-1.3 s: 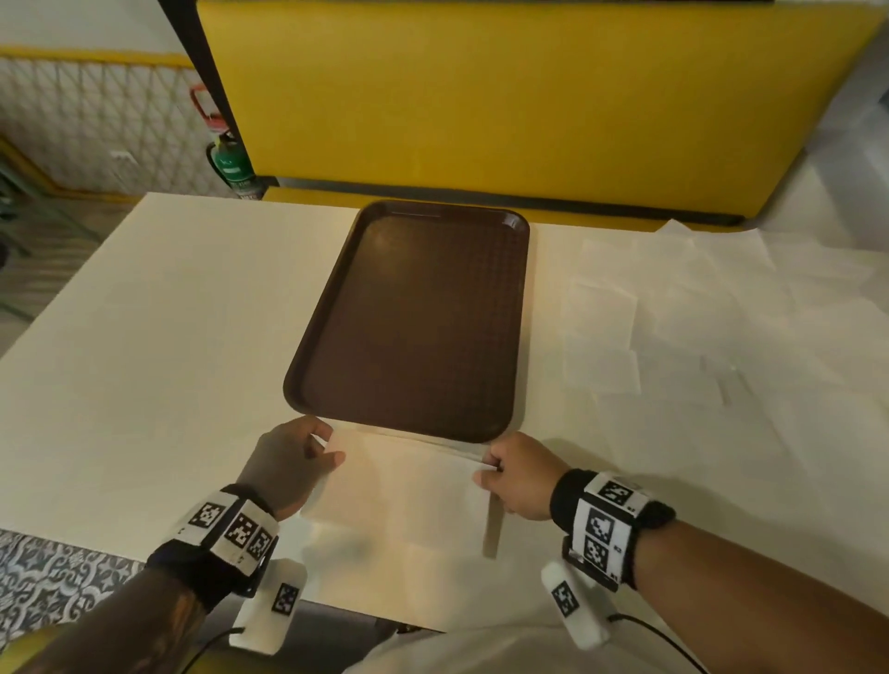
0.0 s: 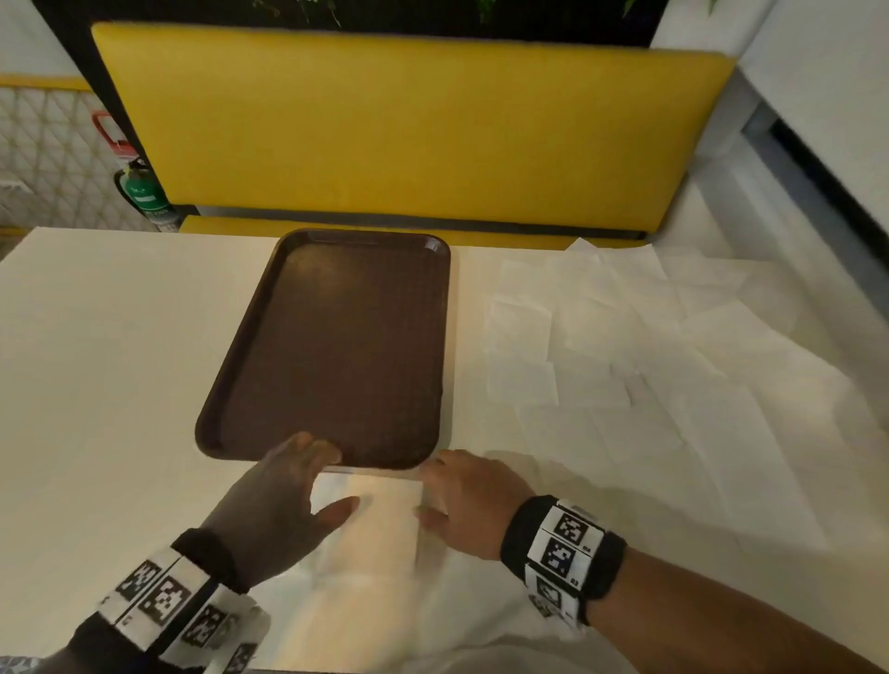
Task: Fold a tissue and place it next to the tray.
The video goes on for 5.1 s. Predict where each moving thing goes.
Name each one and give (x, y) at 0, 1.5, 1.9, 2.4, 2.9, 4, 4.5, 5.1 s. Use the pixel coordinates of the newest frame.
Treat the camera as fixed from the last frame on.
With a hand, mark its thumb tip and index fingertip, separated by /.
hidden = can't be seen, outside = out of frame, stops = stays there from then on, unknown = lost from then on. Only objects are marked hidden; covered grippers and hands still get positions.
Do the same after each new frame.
white paper tissue: (521, 382) (557, 362) (596, 372) (587, 372) (610, 346) (395, 457) (319, 534) (330, 530)
left hand: (367, 500)/(351, 457) (559, 382)/(555, 336) (566, 346)/(568, 342) (557, 340)/(540, 327) (499, 321)/(500, 273) (322, 417)/(299, 438) (271, 492)/(252, 487) (322, 515)/(319, 489)
right hand: (414, 504)/(420, 473) (553, 374)/(554, 364) (600, 334)/(583, 286) (593, 373)/(583, 372) (673, 322)/(658, 336) (485, 429)/(487, 441) (418, 501)/(426, 514) (378, 534)/(371, 499)

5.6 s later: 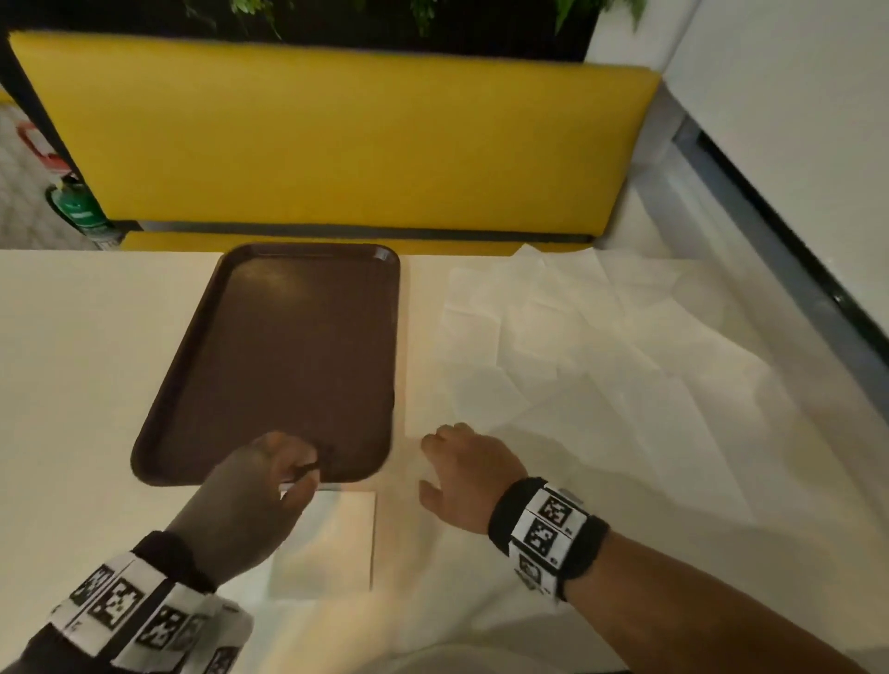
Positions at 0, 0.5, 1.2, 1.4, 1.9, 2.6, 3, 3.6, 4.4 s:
white paper tissue: (479, 396) (479, 396) (485, 393) (497, 394) (472, 398) (486, 352) (487, 316) (466, 377) (343, 441)
left hand: (316, 480)/(322, 470) (488, 410)/(480, 407) (495, 382)/(501, 365) (464, 340)/(498, 348) (422, 356)/(462, 350) (441, 350)/(429, 308) (501, 364)/(493, 336) (419, 314)/(434, 328) (265, 403)/(246, 432)
right hand: (419, 478)/(427, 455) (530, 464)/(525, 444) (488, 413)/(512, 392) (550, 343)/(548, 300) (539, 371)/(537, 366) (529, 342)/(528, 357) (500, 310)/(479, 338) (535, 344)/(537, 357) (437, 408)/(443, 426)

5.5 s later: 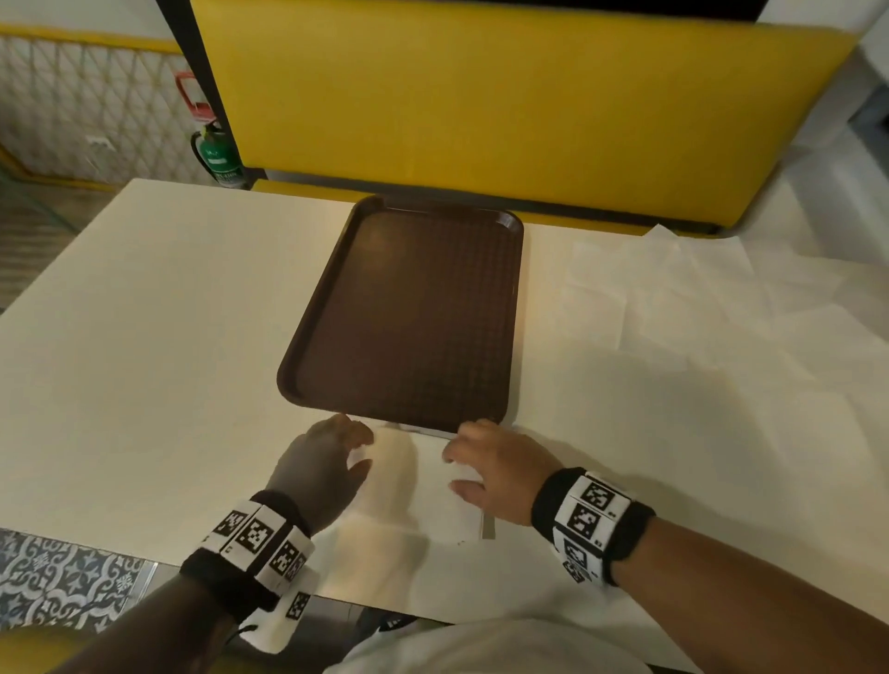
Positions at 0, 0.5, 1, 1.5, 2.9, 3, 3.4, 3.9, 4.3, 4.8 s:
white paper tissue: (407, 479) (448, 472) (448, 472) (448, 472) (448, 472) (448, 472) (448, 472) (448, 472) (448, 472) hidden
white paper tissue: (590, 317) (590, 317) (590, 317) (599, 308) (710, 307) (720, 315) (714, 319) (696, 335) (613, 377) (402, 493)
left hand: (371, 457)/(373, 439) (436, 433)/(433, 419) (586, 395)/(577, 381) (584, 378)/(570, 368) (651, 295)/(639, 301) (660, 295)/(652, 304) (583, 275)/(589, 288) (552, 298)/(533, 306) (477, 332)/(476, 335) (345, 446)/(317, 465)
right hand: (449, 479)/(445, 455) (520, 449)/(520, 432) (653, 354)/(639, 338) (641, 340)/(625, 332) (701, 292)/(696, 243) (681, 314)/(680, 238) (715, 339)/(715, 350) (708, 337)/(696, 352) (642, 365)/(639, 381) (469, 464)/(476, 471)

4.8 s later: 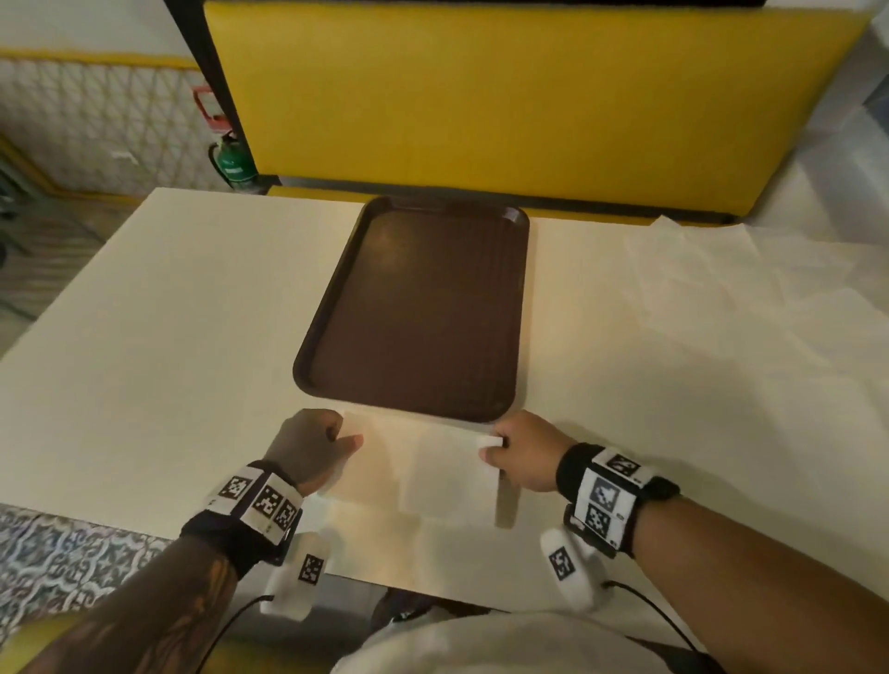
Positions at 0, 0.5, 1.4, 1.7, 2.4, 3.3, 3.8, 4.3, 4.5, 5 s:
white paper tissue: (410, 466) (430, 450) (617, 316) stops
white paper tissue: (792, 341) (792, 341) (792, 341) (820, 354) (659, 277) (607, 309) (610, 283) (628, 284) (611, 298) (597, 321)
left hand: (359, 433)/(332, 450) (383, 458)/(383, 437) (619, 378)/(608, 375) (629, 388)/(615, 391) (657, 287)/(670, 308) (577, 245)/(536, 208) (545, 267)/(548, 224) (569, 239)/(553, 233) (563, 220)/(553, 224) (519, 267)/(513, 261)
right hand: (478, 449)/(485, 457) (461, 465)/(464, 442) (740, 380)/(768, 356) (754, 363)/(749, 357) (650, 293)/(646, 293) (757, 265)/(752, 242) (713, 295)/(729, 263) (752, 264)/(748, 271) (726, 277)/(722, 276) (698, 285)/(694, 293)

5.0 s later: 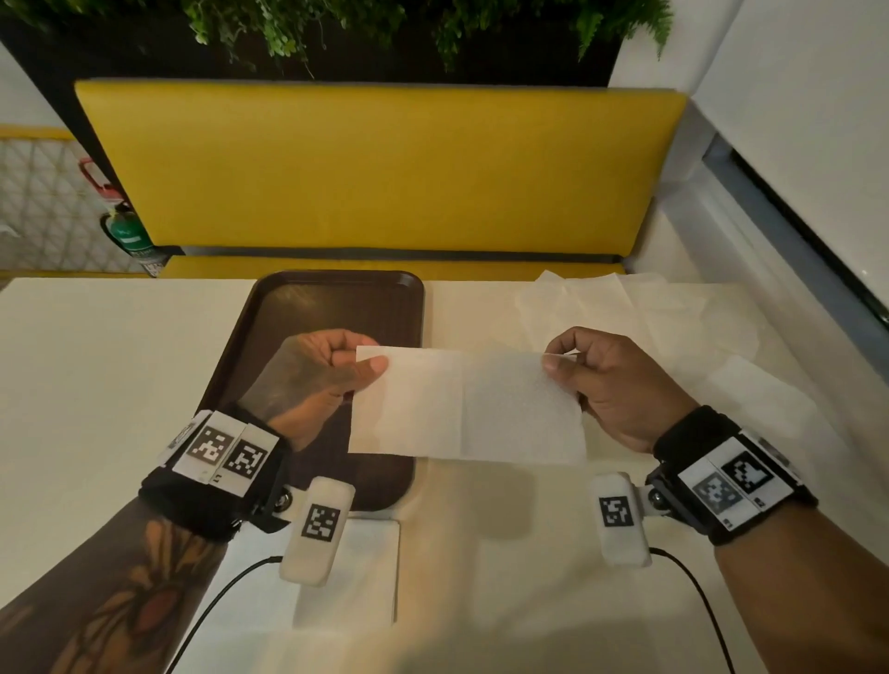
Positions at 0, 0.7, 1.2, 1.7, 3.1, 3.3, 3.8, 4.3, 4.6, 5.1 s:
white paper tissue: (464, 404) (279, 581) (279, 589) (294, 580) (332, 568) stops
white paper tissue: hidden (553, 368) (553, 368) (553, 368) (574, 352) (560, 388) (515, 365) (478, 360) (505, 356) (506, 357)
left hand: (380, 360)/(380, 351) (242, 523)/(233, 499) (251, 535)/(227, 496) (293, 554)/(297, 515) (557, 413)/(551, 359) (577, 407)/(581, 313) (495, 343)/(499, 343) (418, 300)/(405, 289) (421, 346)/(413, 293) (466, 398)/(436, 286)
right hand: (548, 361)/(545, 370) (385, 513)/(392, 522) (375, 538)/(395, 523) (351, 576)/(357, 537) (605, 355)/(589, 339) (566, 374)/(552, 360) (592, 383)/(588, 360) (552, 416)/(574, 298) (563, 356)/(564, 340) (583, 344)/(569, 338)

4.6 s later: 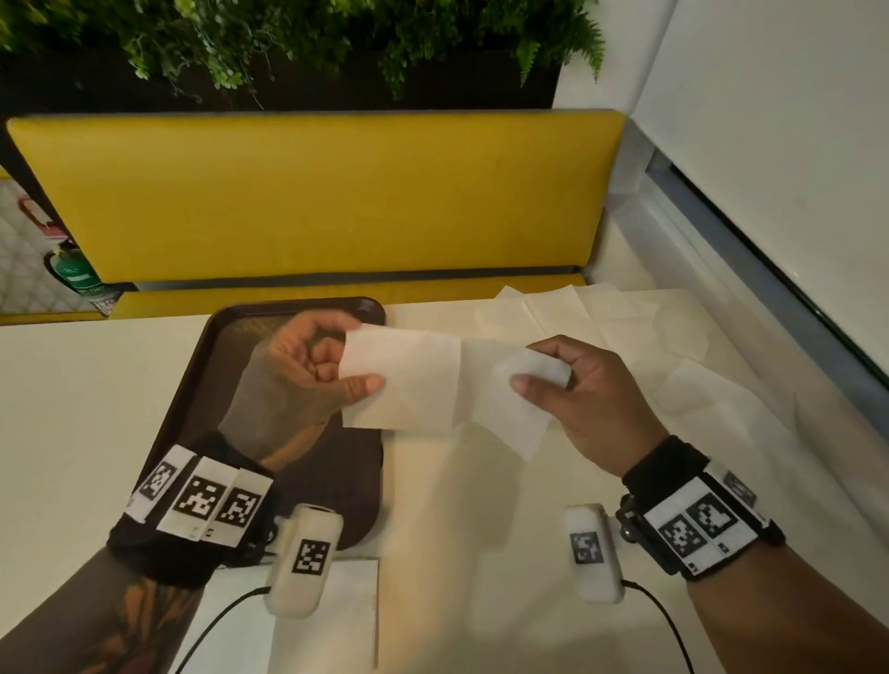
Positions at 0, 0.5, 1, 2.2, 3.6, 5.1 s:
white paper tissue: (456, 385) (453, 387) (517, 440) (273, 628) (209, 583) (209, 583)
white paper tissue: hidden hidden hidden (523, 344) (523, 344) (481, 353)
left hand: (371, 381)/(358, 328) (414, 433)/(382, 319) (467, 476)/(489, 411) (209, 623)/(184, 580) (465, 472)/(455, 459) (460, 450)/(452, 461)
right hand: (512, 380)/(513, 364) (528, 369)/(515, 363) (525, 373)/(530, 376) (348, 581)/(367, 591) (548, 400)/(548, 386) (463, 406)/(473, 404)

